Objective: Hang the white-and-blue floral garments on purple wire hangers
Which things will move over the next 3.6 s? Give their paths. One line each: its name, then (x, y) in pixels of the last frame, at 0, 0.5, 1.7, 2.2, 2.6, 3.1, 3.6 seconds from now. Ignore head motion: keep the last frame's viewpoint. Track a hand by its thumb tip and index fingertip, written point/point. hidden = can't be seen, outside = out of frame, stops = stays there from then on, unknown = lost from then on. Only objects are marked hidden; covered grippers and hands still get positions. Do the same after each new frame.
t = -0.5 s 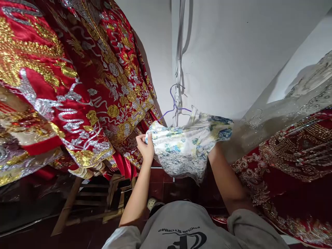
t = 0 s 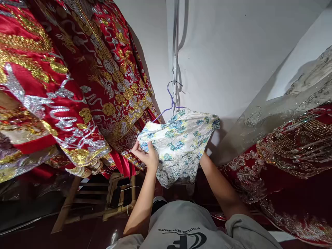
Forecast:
white-and-blue floral top: (179, 144) (178, 142) hidden (163, 144) (165, 145) (164, 144) (170, 136)
left hand: (148, 142)/(138, 142) (153, 140)/(154, 141) unknown

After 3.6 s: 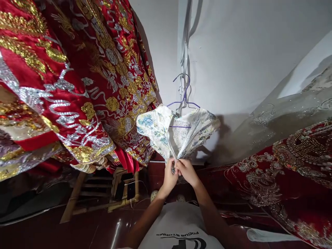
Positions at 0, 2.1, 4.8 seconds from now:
white-and-blue floral top: (175, 135) (186, 173) (189, 142)
left hand: (177, 165)/(176, 164) (192, 156)/(192, 157) (157, 115)/(158, 115)
right hand: (174, 160)/(176, 169) (188, 147)/(183, 151) unknown

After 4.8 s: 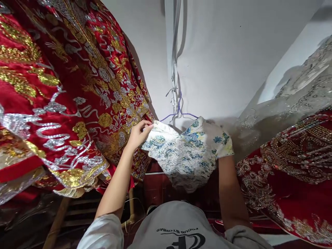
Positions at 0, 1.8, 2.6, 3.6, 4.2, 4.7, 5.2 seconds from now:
white-and-blue floral top: (186, 151) (171, 158) (175, 152) (165, 151) (170, 144) (173, 151) (189, 182)
left hand: (153, 127)/(153, 126) (174, 191)/(172, 179) (169, 177)/(167, 173) (169, 164)/(169, 158) (155, 127)/(156, 129) (136, 151)/(138, 158) (198, 164)/(198, 167)

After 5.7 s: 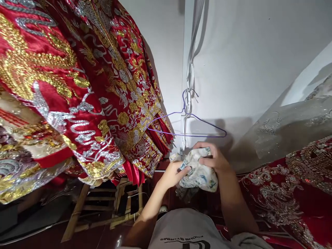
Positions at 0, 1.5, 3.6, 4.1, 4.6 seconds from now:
white-and-blue floral top: (196, 173) (189, 167) (196, 151) (170, 193) (187, 154)
purple wire hanger: (186, 122) (186, 122) hidden (183, 147) (204, 115)
left hand: (188, 166)/(186, 170) (164, 162)/(158, 164) unknown
right hand: (198, 163)/(192, 153) (209, 144)/(207, 143) (218, 147)/(209, 145) (192, 168)/(205, 139) (211, 137)/(222, 114)

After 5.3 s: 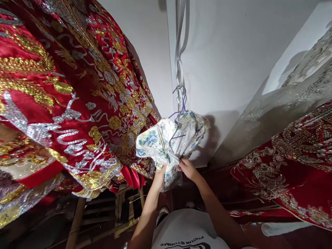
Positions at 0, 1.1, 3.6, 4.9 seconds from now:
white-and-blue floral top: (171, 144) (188, 140) (198, 185) (182, 155)
purple wire hanger: (182, 119) (182, 119) (182, 119) (191, 119)
left hand: (167, 162)/(167, 157) (192, 167)/(192, 171) (194, 161)/(195, 156) (159, 129)/(167, 123)
right hand: (175, 160)/(178, 168) (191, 162)/(195, 169) unknown

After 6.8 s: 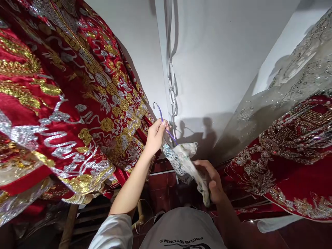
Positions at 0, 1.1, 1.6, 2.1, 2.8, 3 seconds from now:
white-and-blue floral top: (186, 163) (170, 150) (170, 148) (170, 150) (178, 140) (180, 144)
purple wire hanger: (167, 131) (169, 111) (175, 119) stops
left hand: (167, 121)/(168, 129) (165, 92)/(173, 96) unknown
right hand: (209, 181)/(193, 164) (212, 160)/(206, 167) (183, 147)/(180, 151) (182, 152)/(183, 159) (184, 163)/(187, 173) (184, 151)/(185, 158)

